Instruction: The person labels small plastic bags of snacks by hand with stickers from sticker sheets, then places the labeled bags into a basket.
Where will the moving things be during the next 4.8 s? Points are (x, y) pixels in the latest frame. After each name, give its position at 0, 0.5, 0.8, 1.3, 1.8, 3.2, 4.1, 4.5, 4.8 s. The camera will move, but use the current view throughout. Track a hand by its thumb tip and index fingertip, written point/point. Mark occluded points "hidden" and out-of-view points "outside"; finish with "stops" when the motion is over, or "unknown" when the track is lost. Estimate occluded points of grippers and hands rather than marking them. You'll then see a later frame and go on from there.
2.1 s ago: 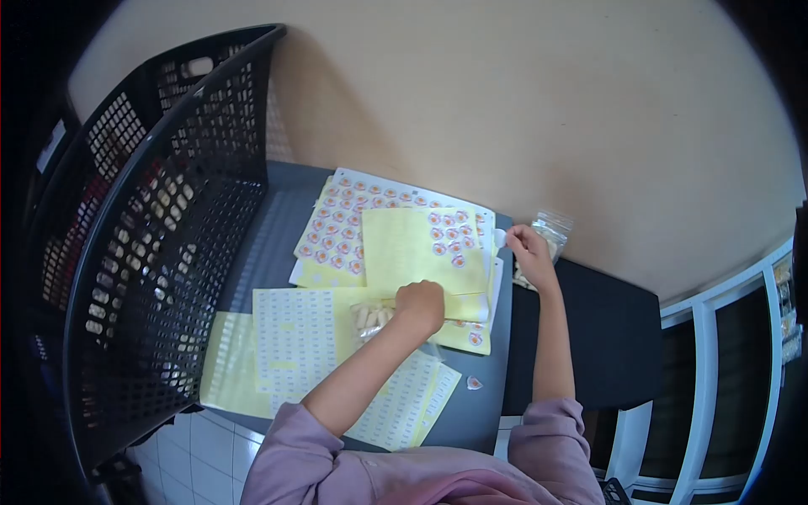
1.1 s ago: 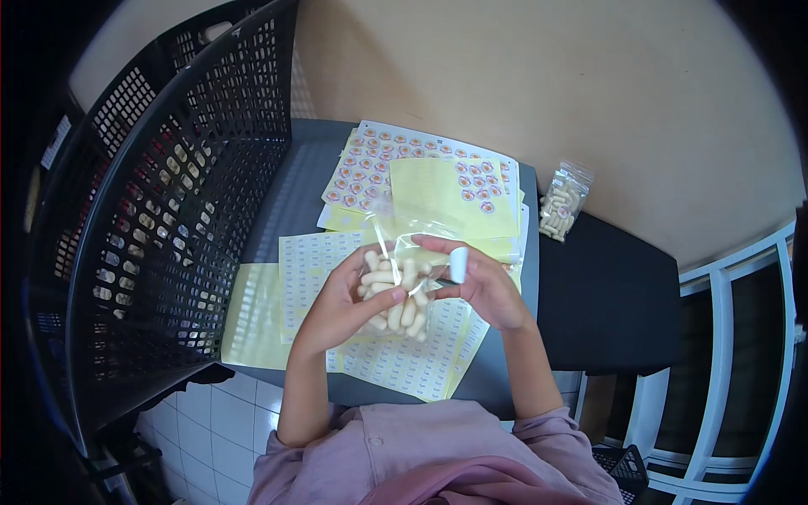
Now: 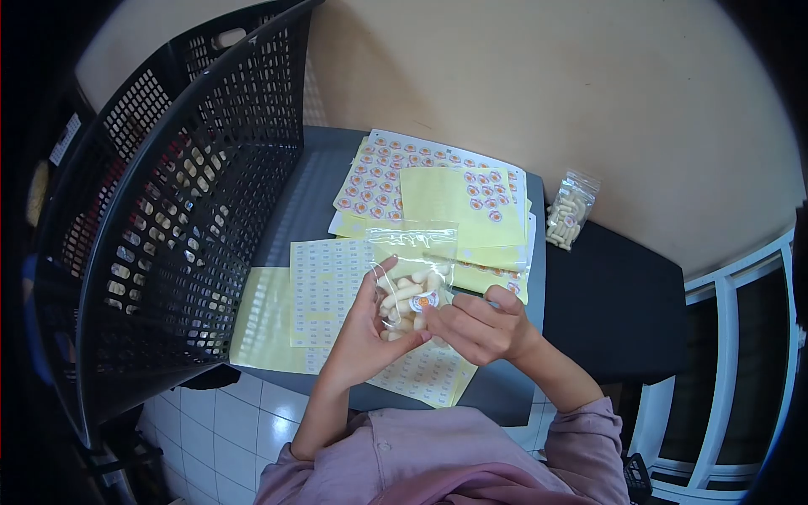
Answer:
clear zip bag of white snack sticks: (410, 285) (406, 285) (414, 288) (436, 289) (470, 292) (570, 224) (391, 289) (305, 274) (322, 277)
round logo sticker: (424, 302) (415, 297) (422, 296) (446, 296) (479, 303) (569, 232) (404, 316) (288, 274) (294, 275)
left hand: (428, 334)/(398, 258) (429, 334)/(396, 257) (435, 336)/(399, 254) (452, 337)/(417, 253) (484, 342)/(462, 261) (487, 315)/(466, 259) (382, 329)/(373, 284) (277, 291)/(298, 280) (296, 294)/(317, 285)
right hand: (440, 324)/(439, 310) (430, 326)/(420, 298) (425, 328)/(423, 279) (445, 352)/(451, 293) (491, 343)/(512, 287) (561, 249)/(578, 237) (422, 333)/(435, 303) (386, 342)/(411, 315) (371, 345)/(412, 317)

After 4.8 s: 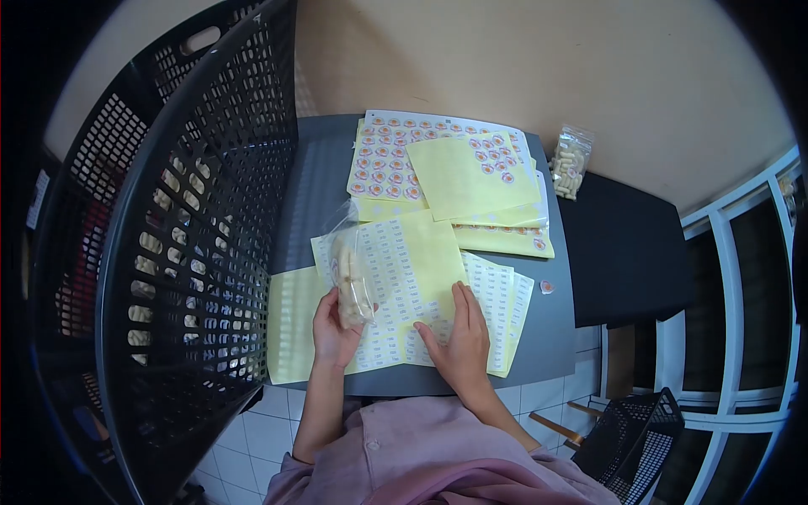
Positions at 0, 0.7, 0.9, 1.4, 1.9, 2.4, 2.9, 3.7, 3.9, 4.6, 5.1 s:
clear zip bag of white snack sticks: (350, 269) (353, 273) (354, 273) (355, 272) (368, 281) (411, 306) (410, 299) (443, 294) (464, 292) (584, 188) (578, 175)
round logo sticker: (326, 272) (334, 272) (334, 271) (332, 269) (350, 281) (427, 314) (427, 301) (498, 285) (535, 273) hidden hidden
small white price label: hidden hidden hidden hidden (451, 302) (422, 291) (381, 295) (418, 283) (433, 266) hidden hidden
yellow sheet of small white labels: (394, 271) (390, 271) (390, 270) (390, 271) (377, 268) stops
right hand: (422, 326)/(459, 289) (427, 318)/(445, 296) (430, 317)/(443, 299) (432, 315)/(440, 300) (452, 307)/(453, 304) (424, 292)/(428, 287) (392, 297)/(399, 291) (432, 297)/(474, 247) (499, 291)/(497, 258) (586, 188)/(590, 182) (586, 176)/(592, 176)

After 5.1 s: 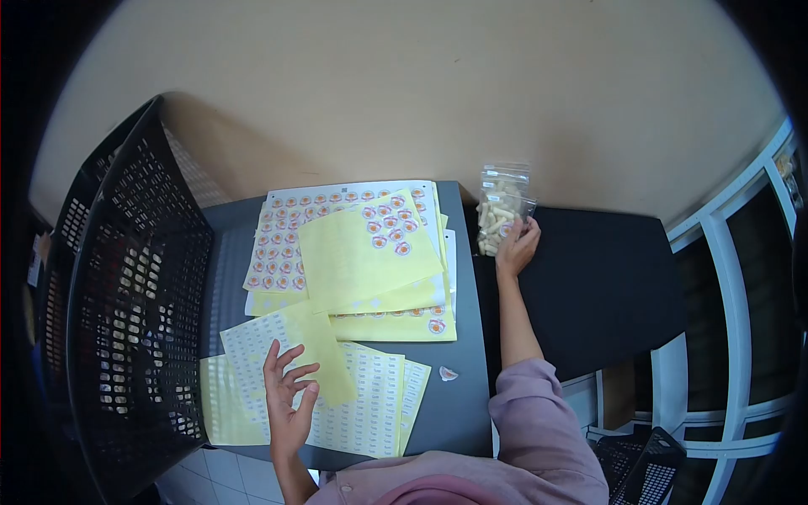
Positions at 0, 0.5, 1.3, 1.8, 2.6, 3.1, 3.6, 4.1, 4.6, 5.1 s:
clear zip bag of white snack sticks: hidden hidden (76, 419) (111, 395) hidden (45, 297) (267, 376) (244, 341) (297, 371) (318, 411)
clear zip bag of white snack sticks: hidden hidden hidden hidden hidden (101, 329) (319, 415) (340, 322) (353, 312) (353, 312)
left hand: (314, 386)/(275, 341) (286, 403)/(251, 361) (195, 495)/(191, 481) (192, 489)/(183, 475) (213, 492)/(213, 480) (248, 475)/(248, 450) (291, 406)/(272, 350) (260, 364)/(246, 326) (307, 402)/(289, 356) (309, 400)/(294, 364)
right hand: (518, 220)/(528, 218) (551, 215)/(560, 213) unknown

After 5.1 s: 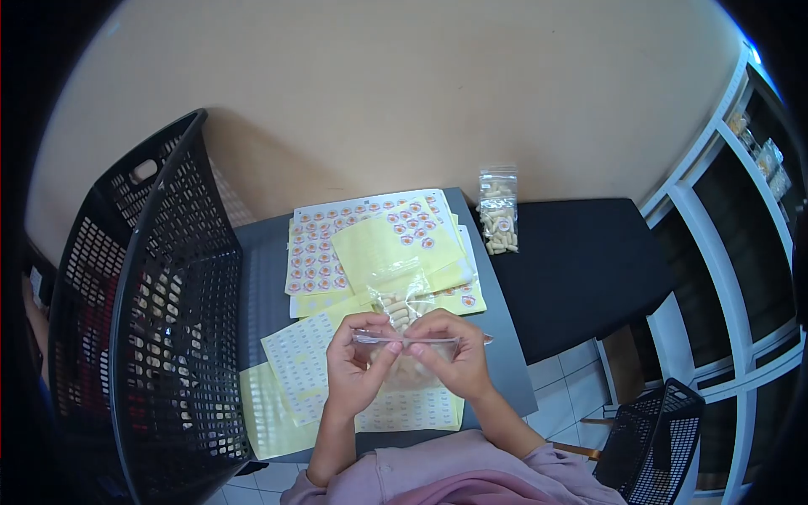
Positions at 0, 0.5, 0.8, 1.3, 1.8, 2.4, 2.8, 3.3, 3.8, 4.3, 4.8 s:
clear zip bag of white snack sticks: (405, 360) (404, 366) (400, 363) (391, 366) (376, 366) (377, 355) (368, 355) (336, 385) (340, 388) (348, 373) (303, 401)
left hand: (399, 347)/(383, 318) (401, 349)/(375, 310) (398, 350)/(365, 307) (386, 352)/(351, 319) (364, 347)/(308, 308) (357, 346)/(313, 312) (334, 352)/(273, 316) (339, 380)/(259, 338) (348, 374)/(273, 329) (348, 381)/(319, 344) (275, 377)/(297, 365)
right hand: (413, 344)/(413, 338) (410, 350)/(413, 344) (406, 350)/(409, 344) (394, 353)/(397, 346) (380, 350)/(385, 343) (391, 334)/(389, 331) (388, 331)/(384, 327) (354, 361)/(355, 358) (350, 373)/(350, 368) (374, 350)/(370, 346) (377, 401)/(383, 372)

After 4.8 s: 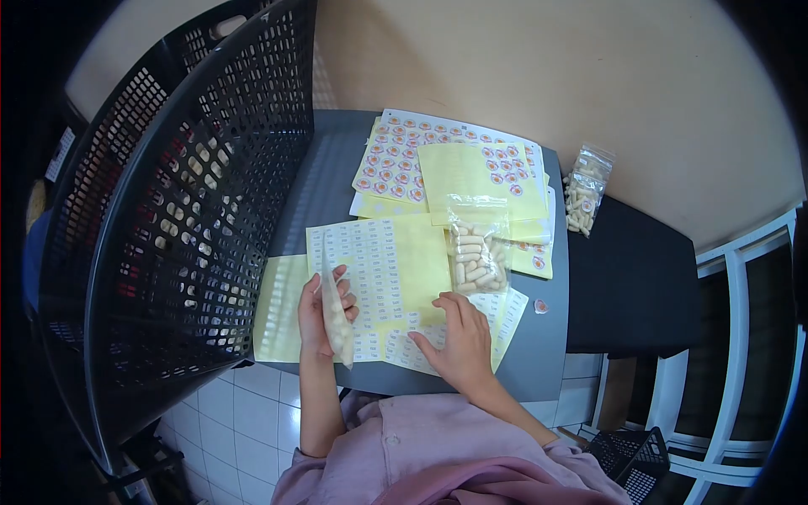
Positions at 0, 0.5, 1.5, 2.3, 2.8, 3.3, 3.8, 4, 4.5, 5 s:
clear zip bag of white snack sticks: (336, 309) (337, 314) (338, 317) (375, 306) (430, 283) (452, 257) (456, 249) (445, 254) (443, 260) (435, 264)
small white price label: hidden hidden hidden (468, 295) (463, 287) (435, 273) (429, 263) (420, 268) (432, 265) (436, 263)
yellow sheet of small white labels: (381, 269) (371, 262) (364, 265) (374, 257) stops
left hand: (314, 274)/(342, 267) (320, 278)/(347, 272) (320, 279)/(346, 273) (358, 289)/(362, 270) (429, 297)/(420, 267) (449, 296)/(428, 264) (450, 288)/(426, 251) (449, 291)/(422, 252) (447, 289)/(432, 255) (443, 288)/(430, 252)
right hand: (420, 333)/(439, 304) (400, 329)/(428, 300) (402, 318)/(415, 312) (473, 304)/(474, 284) (470, 284)/(498, 265) (431, 284)/(463, 276) (429, 273)/(459, 247) (426, 286)/(454, 255) (443, 277)/(449, 256) (451, 266)/(456, 258)

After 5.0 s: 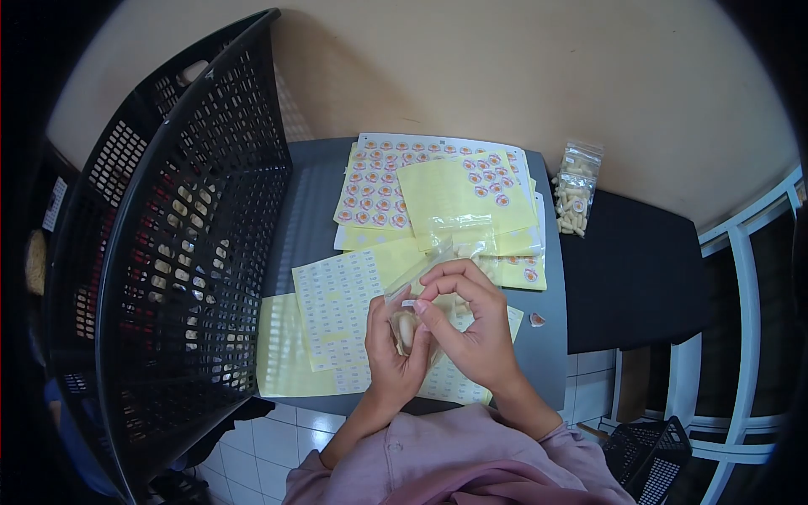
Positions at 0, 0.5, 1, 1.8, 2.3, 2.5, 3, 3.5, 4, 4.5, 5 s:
clear zip bag of white snack sticks: (413, 300) (415, 299) (416, 310) (334, 337) (341, 337) (302, 341) (269, 378) (354, 215) (461, 179) (451, 180) (454, 178)
left hand: (424, 323)/(405, 290) (427, 327)/(410, 291) (429, 332)/(413, 293) (329, 317)/(351, 290) (335, 314)/(366, 290) (300, 308)/(330, 289) (264, 343)/(287, 325) (364, 180)/(395, 200) (463, 156)/(478, 174) (451, 154)/(464, 177) (452, 153)/(467, 176)
right hand: (425, 306)/(429, 297) (414, 311)/(424, 297) (410, 313)/(437, 274) (520, 313)/(519, 306) (566, 299)/(565, 290) (569, 301)/(570, 294) (506, 208)/(502, 199) (511, 192)/(510, 187) (506, 207)/(507, 199) (505, 199)/(503, 197) (516, 204)/(514, 201)

